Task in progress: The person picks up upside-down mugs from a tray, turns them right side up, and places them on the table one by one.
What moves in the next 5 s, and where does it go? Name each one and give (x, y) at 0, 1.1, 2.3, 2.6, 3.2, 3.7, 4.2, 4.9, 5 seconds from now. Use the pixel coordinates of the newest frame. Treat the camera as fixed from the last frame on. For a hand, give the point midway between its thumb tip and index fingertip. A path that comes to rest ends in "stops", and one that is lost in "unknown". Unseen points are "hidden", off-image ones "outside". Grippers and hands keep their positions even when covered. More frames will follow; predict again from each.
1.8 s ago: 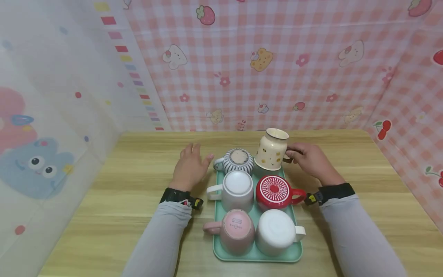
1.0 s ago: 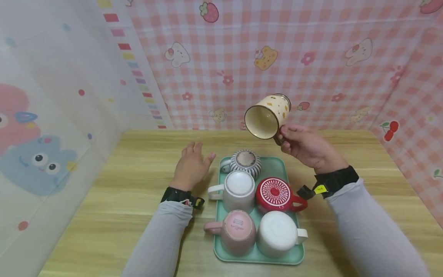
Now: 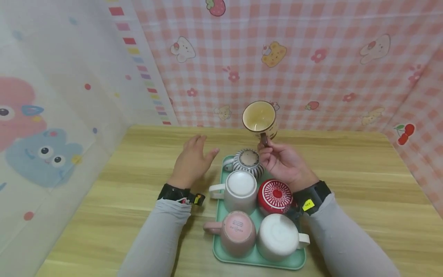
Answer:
cream patterned mug with brown handle: (260, 120) (270, 122) (254, 116) (235, 113) (206, 122) (201, 128) stops
left hand: (211, 142) (260, 138) (246, 134) (232, 129) (208, 132) (201, 136) (199, 134) (199, 127) (206, 130)
right hand: (261, 138) (259, 141) (260, 143) (278, 139) (295, 149) (294, 154) unknown

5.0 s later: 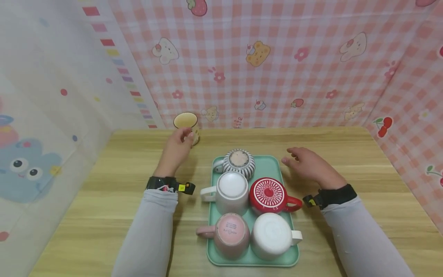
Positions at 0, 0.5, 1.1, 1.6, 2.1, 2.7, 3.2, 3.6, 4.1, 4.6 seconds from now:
round striped mug: (238, 165) (238, 165) (238, 165) (237, 163) (235, 161) (229, 130) (241, 110) (241, 111) (244, 115) (259, 122)
left hand: (194, 131) (217, 156) (219, 166) (218, 168) (216, 164) (211, 143) (222, 130) (227, 131) (233, 135) (244, 140)
right hand: (280, 154) (280, 155) (279, 156) (279, 156) (278, 156) (279, 155) (279, 155) (279, 155) (267, 155) (253, 152)

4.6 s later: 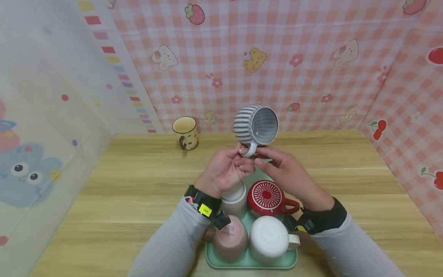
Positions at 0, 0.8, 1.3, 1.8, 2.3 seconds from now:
round striped mug: (255, 125) (258, 127) (256, 129) (254, 130) (248, 119)
left hand: (241, 143) (256, 155) (256, 159) (257, 161) (235, 148)
right hand: (250, 155) (260, 152) (260, 155) (261, 156) (253, 142)

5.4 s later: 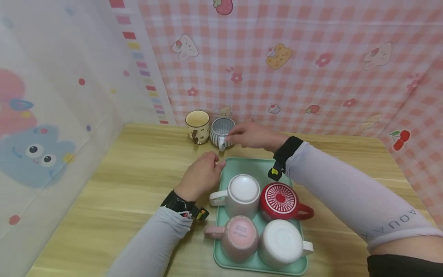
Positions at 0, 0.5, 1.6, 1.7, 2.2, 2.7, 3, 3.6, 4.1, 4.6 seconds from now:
red mug: (279, 202) (279, 202) (279, 202) (279, 202) (279, 202) (279, 200) (282, 197) (287, 190) (288, 168) (280, 146)
right hand: (226, 139) (255, 147) (294, 200) (294, 203) (295, 209) (294, 204) (295, 197) (304, 187) (307, 172) (297, 152)

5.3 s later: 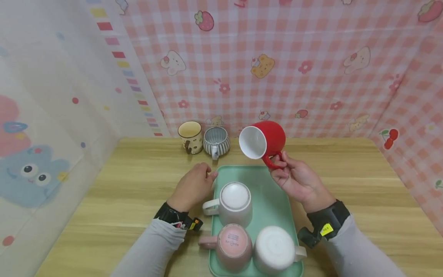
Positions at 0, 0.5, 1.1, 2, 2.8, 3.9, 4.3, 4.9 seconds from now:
red mug: (263, 140) (262, 141) (259, 141) (266, 132) (267, 139) (253, 119) (245, 127) (244, 135)
left hand: (213, 171) (216, 170) (245, 171) (262, 161) (260, 160) (250, 134) (243, 133) (243, 137)
right hand: (275, 149) (273, 150) (270, 151) (271, 155) (260, 168) (269, 166) stops

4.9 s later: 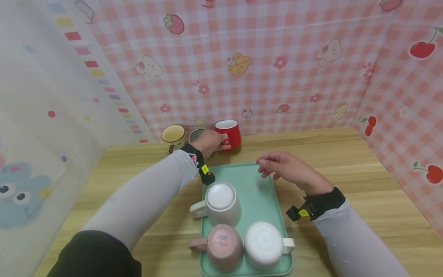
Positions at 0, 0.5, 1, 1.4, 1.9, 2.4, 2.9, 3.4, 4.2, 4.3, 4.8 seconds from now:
left hand: (227, 136) (228, 142) (227, 148) (225, 148) (219, 145) (211, 157) (207, 179) (205, 200) (204, 205) (205, 204) (209, 199)

